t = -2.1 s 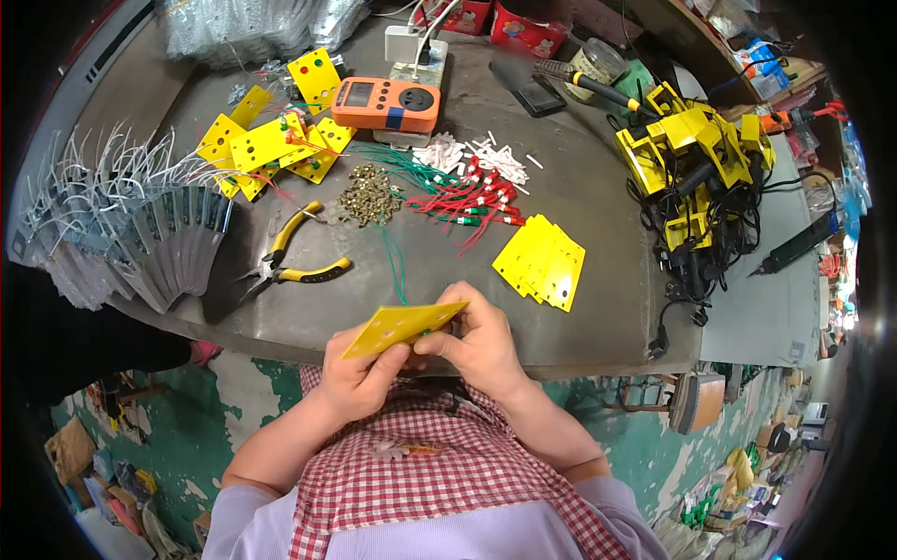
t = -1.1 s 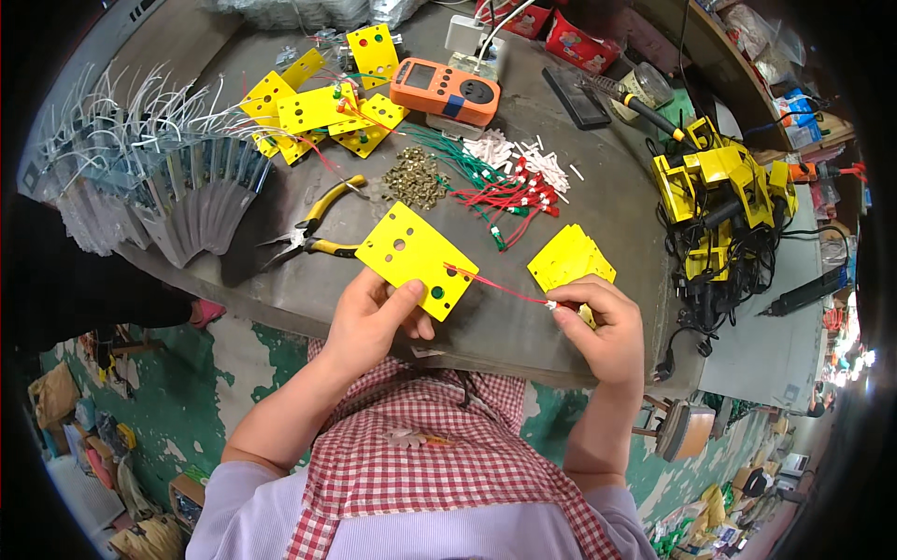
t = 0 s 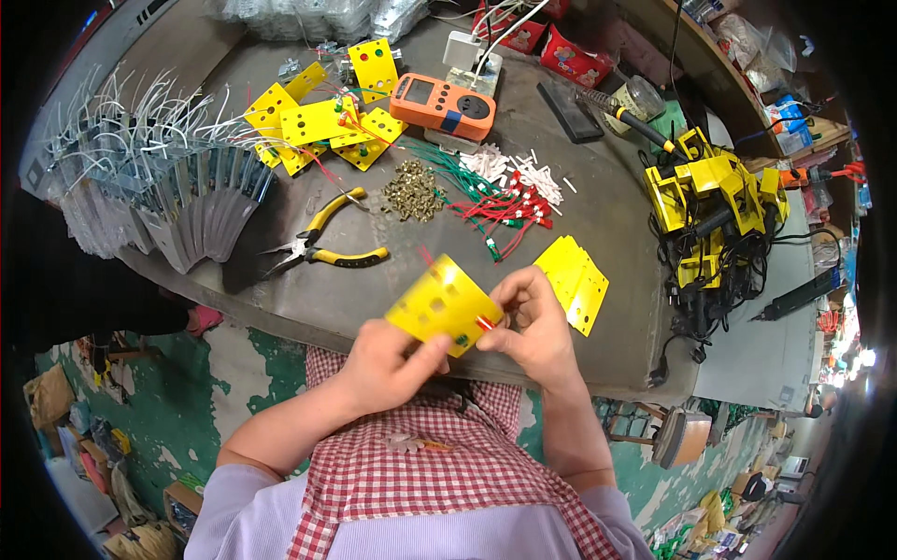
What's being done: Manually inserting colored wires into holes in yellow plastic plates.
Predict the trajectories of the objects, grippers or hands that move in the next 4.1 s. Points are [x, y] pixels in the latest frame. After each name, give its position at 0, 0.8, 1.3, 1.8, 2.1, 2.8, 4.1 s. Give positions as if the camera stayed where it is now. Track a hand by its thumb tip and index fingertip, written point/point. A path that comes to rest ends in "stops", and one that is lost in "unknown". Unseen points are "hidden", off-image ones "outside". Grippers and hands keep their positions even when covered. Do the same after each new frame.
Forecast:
yellow plastic plate: [444, 305] [478, 365] [470, 295] [421, 180] [344, 27] [312, 70] [312, 70]
green wire with indicator lamp: [461, 340] [479, 376] [461, 349] [371, 277] hidden hidden hidden
red wire with indicator lamp: [484, 323] [458, 320] [452, 332] [360, 276] hidden hidden hidden
yellow plastic plate: hidden hidden hidden hidden hidden [524, 333] [389, 262]
green wire with indicator lamp: [491, 244] [491, 244] [491, 244] [491, 244] [491, 244] [491, 244] [480, 277]
left hand: [439, 334]/[447, 330] [439, 372]/[461, 332] [427, 352]/[427, 373] [331, 343]/[335, 349] [347, 380]/[344, 380] [481, 378]/[484, 345] [388, 284]/[394, 274]
right hand: [472, 340]/[494, 311] [496, 361]/[502, 330] [439, 376]/[428, 336] [422, 200]/[392, 197] [334, 97]/[357, 65] [552, 352]/[549, 338] [506, 288]/[514, 279]

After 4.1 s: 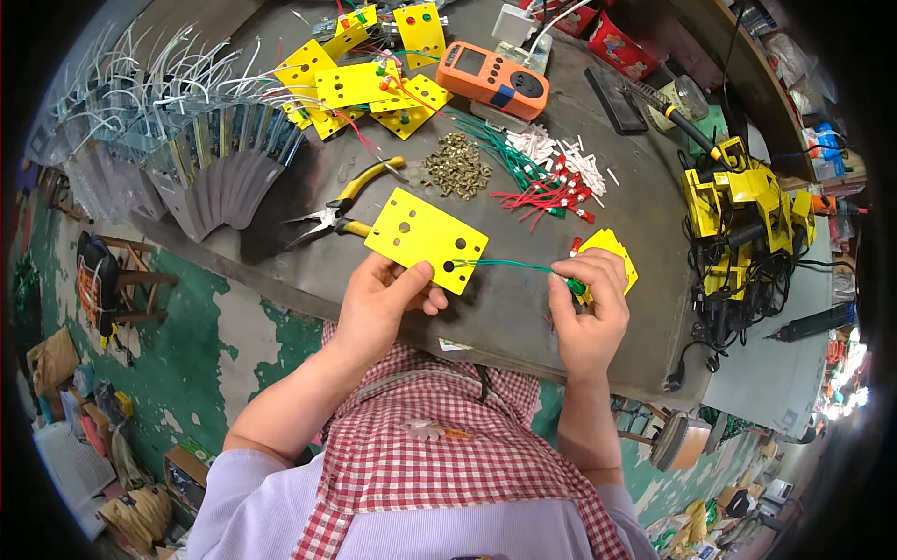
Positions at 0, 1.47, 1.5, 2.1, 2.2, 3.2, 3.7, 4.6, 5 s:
yellow plastic plate: [426, 241] [442, 256] [444, 259] [436, 309] [423, 321] [441, 272] [443, 272] [450, 283] [447, 279]
green wire with indicator lamp: [526, 267] [477, 299] [480, 300] [466, 267] [463, 282] [465, 306] [466, 307] [475, 317] [474, 318]
red wire with indicator lamp: [575, 246] [575, 246] [575, 246] [575, 246] [575, 246] [578, 281] [514, 320] [540, 304] [494, 301]
left hand: [424, 265]/[430, 254] [446, 297]/[458, 288] [445, 298]/[457, 289] [468, 349]/[465, 316] [470, 355]/[465, 319] [453, 296]/[459, 296] [457, 300]/[463, 298] [466, 323]/[466, 303] [463, 320]/[467, 305]
right hand: [548, 281]/[559, 272] [477, 323]/[483, 278] [475, 327]/[485, 278] [471, 331]/[489, 298] [471, 332]/[487, 298] [602, 286]/[620, 265] [518, 339]/[527, 331] [543, 310]/[583, 285] [488, 317]/[501, 294]

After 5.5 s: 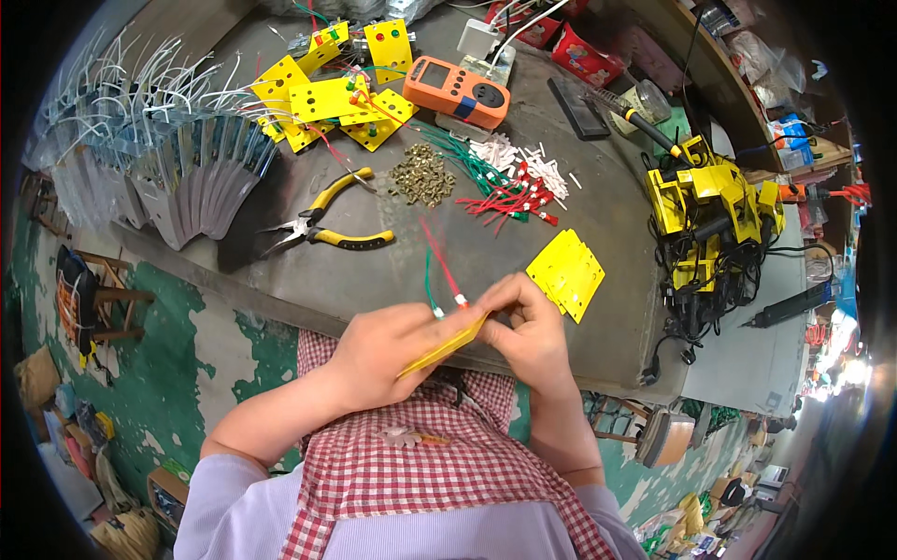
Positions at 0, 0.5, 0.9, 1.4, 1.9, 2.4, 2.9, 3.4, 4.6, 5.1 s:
yellow plastic plate: [446, 346] [459, 295] [429, 299] [563, 88] [364, 47] stops
green wire with indicator lamp: [430, 287] [472, 343] [438, 327] [557, 90] hidden hidden hidden hidden hidden hidden
red wire with indicator lamp: [446, 269] [498, 325] [456, 318] [579, 91] hidden hidden hidden hidden hidden hidden
yellow plastic plate: hidden hidden hidden hidden hidden [509, 338] [418, 262] [411, 252] [441, 308] [404, 245]
green wire with indicator lamp: hidden hidden hidden hidden hidden [527, 211] [515, 230] [505, 278] [453, 270] [432, 275]
left hand: [445, 350]/[470, 309] [438, 355]/[445, 354] [443, 353]/[439, 382] [382, 356]/[380, 358] [391, 390]/[409, 372] [484, 350]/[495, 309] [393, 267]/[410, 259] [392, 261]/[405, 254] [432, 329]/[440, 314] [383, 264]/[394, 251]
right hand: [468, 326]/[486, 308] [530, 314]/[503, 309] [445, 346]/[428, 340] [577, 116]/[553, 113] [547, 269]/[583, 220] [528, 342]/[527, 324] [527, 245]/[533, 231] [557, 287]/[548, 274] [455, 321]/[468, 297] [555, 238]/[563, 228]

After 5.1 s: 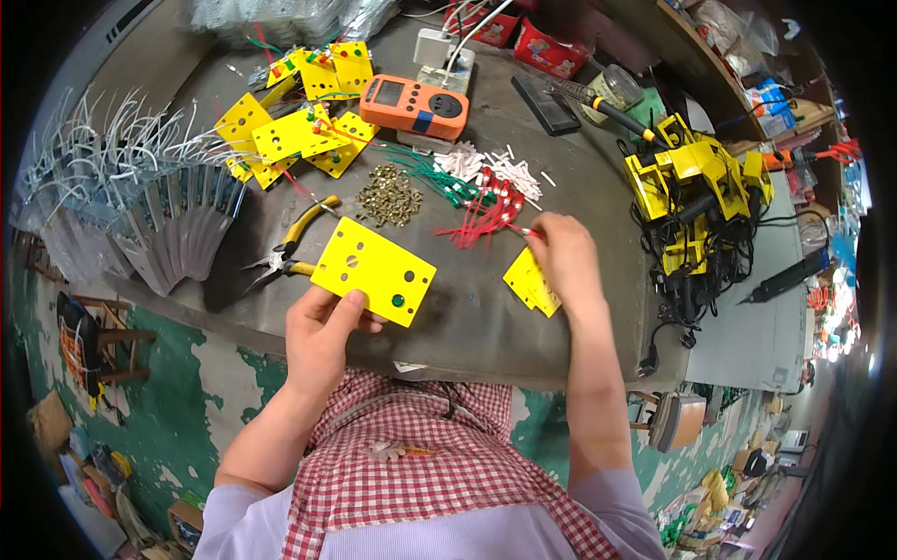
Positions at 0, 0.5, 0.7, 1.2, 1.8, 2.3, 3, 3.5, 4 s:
yellow plastic plate: [373, 270] [393, 274] [390, 273] [384, 270] [381, 267] [402, 296] [457, 340] [445, 283] [500, 70]
green wire with indicator lamp: [398, 300] [409, 302] [406, 303] [399, 300] [398, 298] [416, 328] [477, 370] [427, 306] hidden
red wire with indicator lamp: [516, 230] [497, 290] [465, 297] [445, 320] [464, 297] [431, 309] [482, 342] [446, 303] hidden
left hand: [354, 292]/[364, 277] [369, 287]/[384, 280] [368, 290]/[384, 282] [365, 287]/[378, 279] [364, 291]/[376, 278] [394, 336]/[401, 317] [417, 374]/[431, 346] [413, 329]/[437, 346] [400, 388]/[403, 387]
right hand: [531, 240]/[538, 229] [547, 307]/[561, 295] [513, 321]/[525, 309] [497, 342]/[508, 333] [521, 312]/[531, 299] [437, 328]/[454, 307] [488, 320]/[481, 320] [429, 327]/[418, 324] [432, 110]/[420, 113]

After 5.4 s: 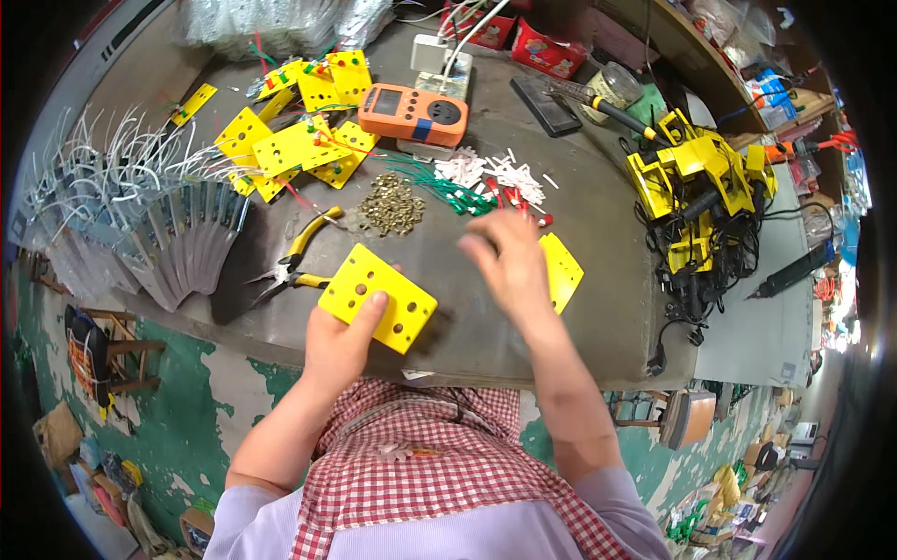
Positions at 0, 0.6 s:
yellow plastic plate: [377, 298] [353, 274]
left hand: [378, 294]/[387, 275] [351, 282]/[363, 270]
right hand: [465, 251]/[475, 230] [497, 317]/[496, 295]

